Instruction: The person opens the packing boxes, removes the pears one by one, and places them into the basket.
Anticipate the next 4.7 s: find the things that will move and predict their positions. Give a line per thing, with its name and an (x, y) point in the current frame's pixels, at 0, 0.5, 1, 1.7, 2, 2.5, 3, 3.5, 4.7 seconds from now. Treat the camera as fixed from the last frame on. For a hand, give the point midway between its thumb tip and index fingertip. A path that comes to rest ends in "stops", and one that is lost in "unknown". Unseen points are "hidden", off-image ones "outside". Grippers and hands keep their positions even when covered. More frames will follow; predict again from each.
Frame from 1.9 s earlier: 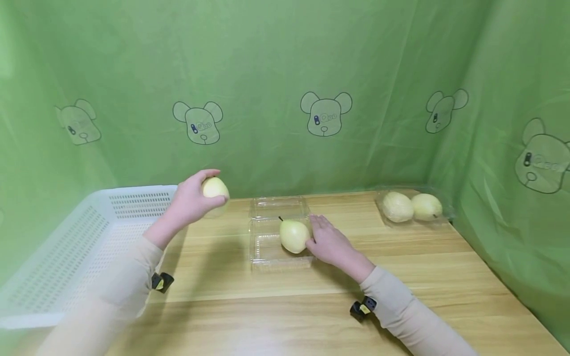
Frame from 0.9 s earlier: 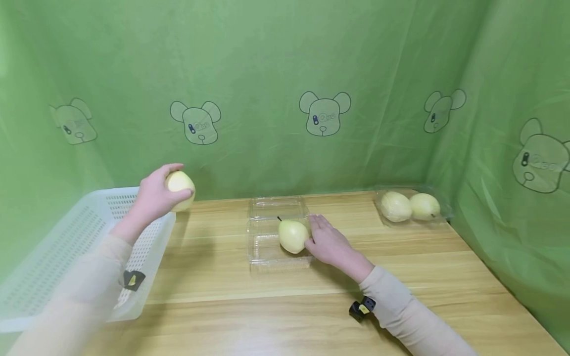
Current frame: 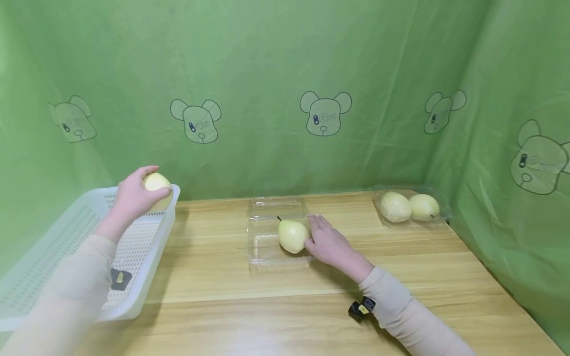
round yellow pear: (157, 190) (152, 192) (147, 194) (145, 203) (148, 202) (152, 208) (154, 212) (155, 213) (154, 217)
left hand: (180, 177) (174, 177) (167, 179) (163, 189) (166, 190) (170, 197) (177, 200) stops

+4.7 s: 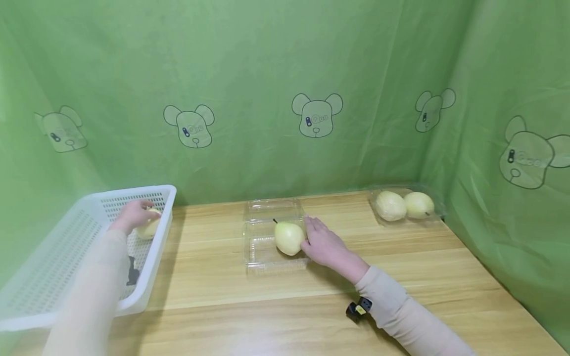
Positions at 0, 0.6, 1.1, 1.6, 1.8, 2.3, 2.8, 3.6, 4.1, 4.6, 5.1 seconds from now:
left hand: (172, 209) (167, 199) (161, 182) (159, 176) (159, 176) (173, 177) (190, 180) (247, 194) (276, 210) (286, 216) (298, 218)

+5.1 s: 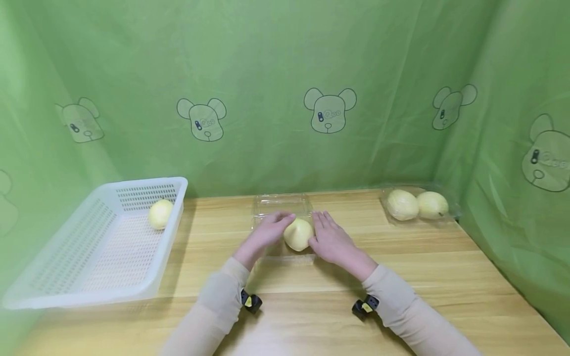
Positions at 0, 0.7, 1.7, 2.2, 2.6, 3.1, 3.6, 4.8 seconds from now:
yellow pear with dark stem: (298, 234) (298, 235) (296, 237) (294, 238) (292, 237) (289, 238) (288, 237) (284, 230)
left hand: (307, 214) (312, 220) (314, 223) (313, 225) (312, 227) (311, 232) (311, 232) (306, 223)

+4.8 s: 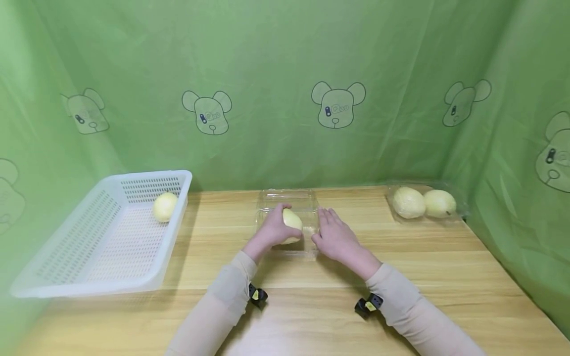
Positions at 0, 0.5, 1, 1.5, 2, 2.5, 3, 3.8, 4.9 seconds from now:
yellow pear with dark stem: (289, 225) (284, 216) (275, 206) (263, 198) (250, 192) (234, 188) (223, 187) (201, 183) (170, 177)
left hand: (310, 220) (305, 211) (295, 202) (283, 194) (270, 187) (254, 181) (242, 178) (220, 173) (191, 167)

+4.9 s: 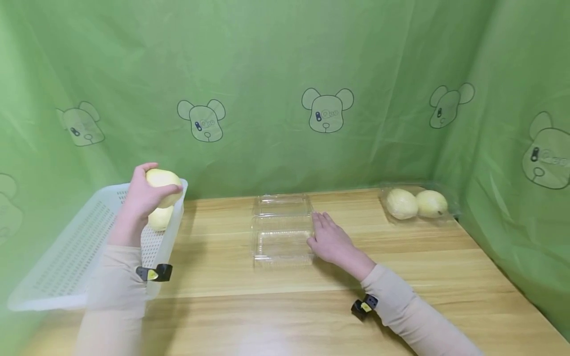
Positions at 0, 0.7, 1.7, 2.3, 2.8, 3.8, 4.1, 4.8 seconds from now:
yellow pear with dark stem: (163, 187) (148, 188) (144, 192) (140, 199) (138, 204) (136, 217) (135, 220) (137, 226)
left hand: (184, 176) (168, 177) (162, 183) (159, 190) (157, 197) (153, 208) (155, 211) (159, 217)

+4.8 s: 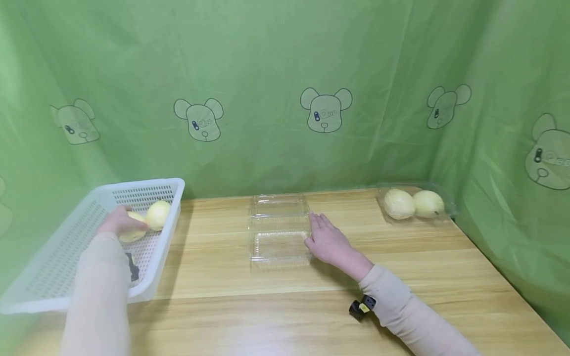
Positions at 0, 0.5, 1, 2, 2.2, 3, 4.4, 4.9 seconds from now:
left hand: (155, 218) (156, 218) (152, 215) (150, 218) (152, 217) (146, 215) (135, 201) (128, 190)

